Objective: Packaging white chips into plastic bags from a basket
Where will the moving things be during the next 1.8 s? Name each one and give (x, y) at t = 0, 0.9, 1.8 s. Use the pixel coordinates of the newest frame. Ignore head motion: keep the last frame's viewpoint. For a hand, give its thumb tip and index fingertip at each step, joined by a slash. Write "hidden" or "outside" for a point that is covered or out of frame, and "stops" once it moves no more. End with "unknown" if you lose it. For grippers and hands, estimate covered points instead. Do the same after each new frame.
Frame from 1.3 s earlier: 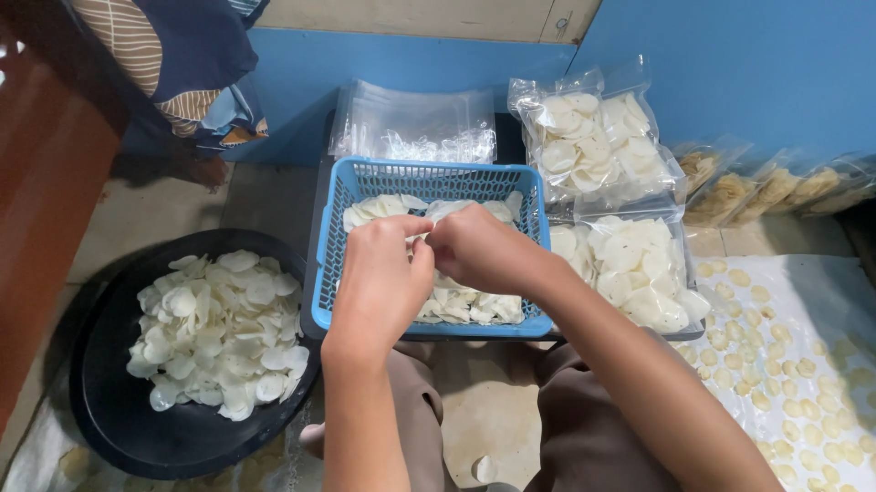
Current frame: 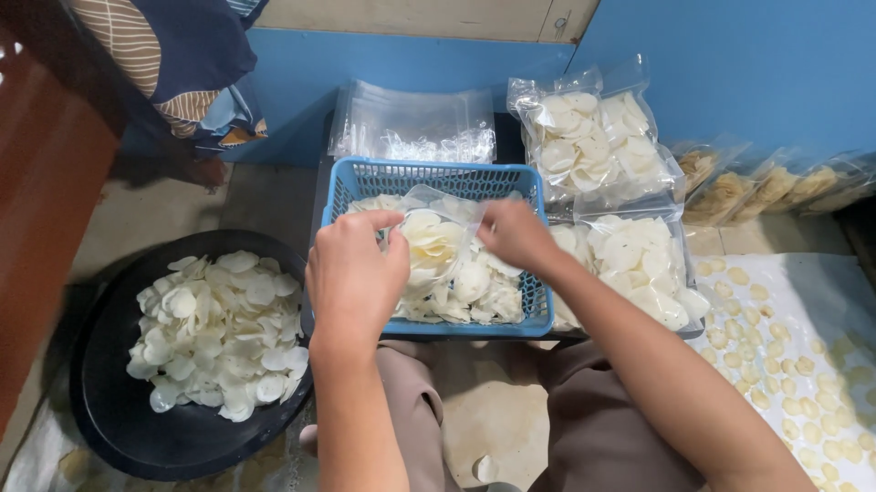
left hand: (388, 239)/(398, 223) (386, 245)/(399, 227) (402, 251)/(423, 236)
right hand: (480, 229)/(479, 231) (497, 239)/(491, 238) (453, 256)/(464, 261)

